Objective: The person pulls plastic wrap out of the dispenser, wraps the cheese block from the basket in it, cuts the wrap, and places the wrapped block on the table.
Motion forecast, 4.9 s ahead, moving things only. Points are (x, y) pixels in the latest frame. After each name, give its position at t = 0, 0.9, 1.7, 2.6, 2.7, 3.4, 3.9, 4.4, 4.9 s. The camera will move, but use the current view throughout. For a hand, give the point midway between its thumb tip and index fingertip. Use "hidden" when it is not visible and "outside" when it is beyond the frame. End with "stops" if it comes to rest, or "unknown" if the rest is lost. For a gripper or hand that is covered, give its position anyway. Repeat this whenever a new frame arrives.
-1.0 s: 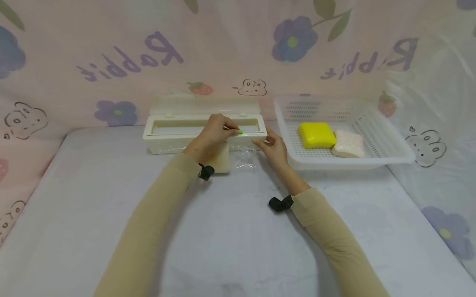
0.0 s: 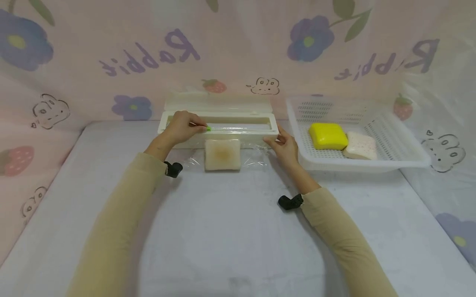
white speckled cheese block in plastic wrap: (222, 154) (222, 154) (222, 154) (222, 154) (222, 154) (222, 155) (223, 155) (225, 165) (223, 170)
green cutter slider: (207, 129) (177, 128) (164, 129) stops
left hand: (208, 128) (176, 128) (163, 128) (164, 138) (169, 142) (206, 168) (212, 168) (210, 164) (212, 161)
right hand: (273, 130) (273, 130) (273, 130) (268, 131) (264, 133) (229, 144) (227, 146) (233, 158) (237, 160)

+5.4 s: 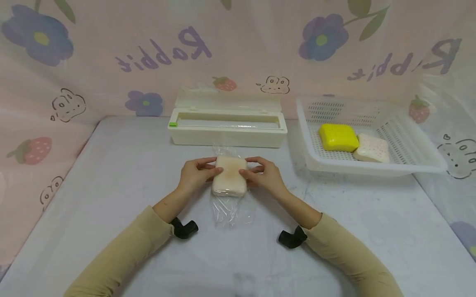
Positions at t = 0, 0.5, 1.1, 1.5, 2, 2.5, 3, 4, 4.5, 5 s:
left hand: (220, 165) (219, 165) (218, 156) (224, 157) (224, 157) (227, 168) (226, 171) (222, 188) (221, 185) (220, 180)
right hand: (245, 166) (244, 166) (239, 156) (237, 158) (236, 156) (240, 165) (241, 169) (240, 190) (239, 190) (238, 182)

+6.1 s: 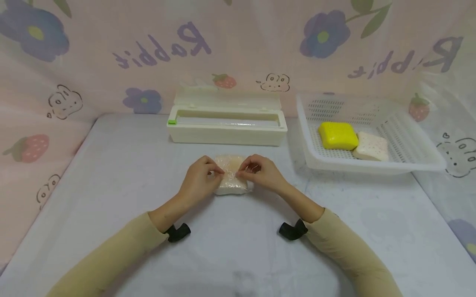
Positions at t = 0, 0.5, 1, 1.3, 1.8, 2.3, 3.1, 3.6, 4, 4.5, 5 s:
white speckled cheese block in plastic wrap: (231, 174) (231, 174) (230, 174) (231, 173) (228, 163) (226, 157) (221, 163) (203, 164) (178, 164) (146, 164) (119, 160)
left hand: (224, 176) (234, 187) (231, 184) (227, 176) (215, 163) (208, 154) (206, 159) (191, 165) (167, 166) (132, 163) (105, 159)
right hand: (242, 172) (246, 160) (240, 163) (243, 163) (246, 154) (244, 153) (241, 159) (224, 164) (198, 162) (165, 161) (138, 159)

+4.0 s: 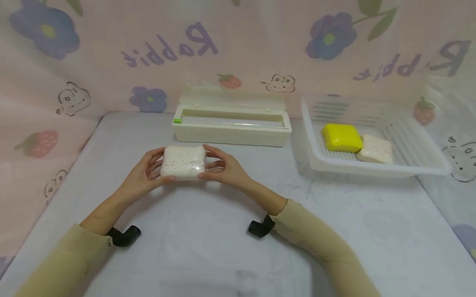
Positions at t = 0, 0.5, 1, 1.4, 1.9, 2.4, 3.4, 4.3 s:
white speckled cheese block in plastic wrap: (183, 163) (152, 161) (126, 157) (112, 154) stops
left hand: (172, 164) (137, 160) (112, 156) (99, 153) (94, 152) (100, 148) (165, 137) (185, 128)
right hand: (202, 161) (170, 160) (144, 156) (130, 159) (126, 160) (142, 162) (201, 151) (248, 136)

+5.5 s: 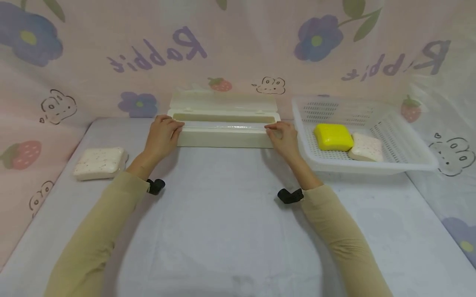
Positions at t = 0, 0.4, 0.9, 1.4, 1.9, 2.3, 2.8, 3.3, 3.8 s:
clear plastic wrap sheet: (224, 126) (224, 127) (224, 126) (226, 122) (225, 119) (227, 114) (227, 108) (227, 102) (228, 93)
left hand: (182, 126) (182, 126) (183, 123) (182, 115) (182, 107) (180, 99) (177, 88) (173, 77) (169, 61)
right hand: (269, 128) (268, 127) (267, 126) (272, 117) (273, 108) (276, 99) (281, 89) (286, 78) (293, 63)

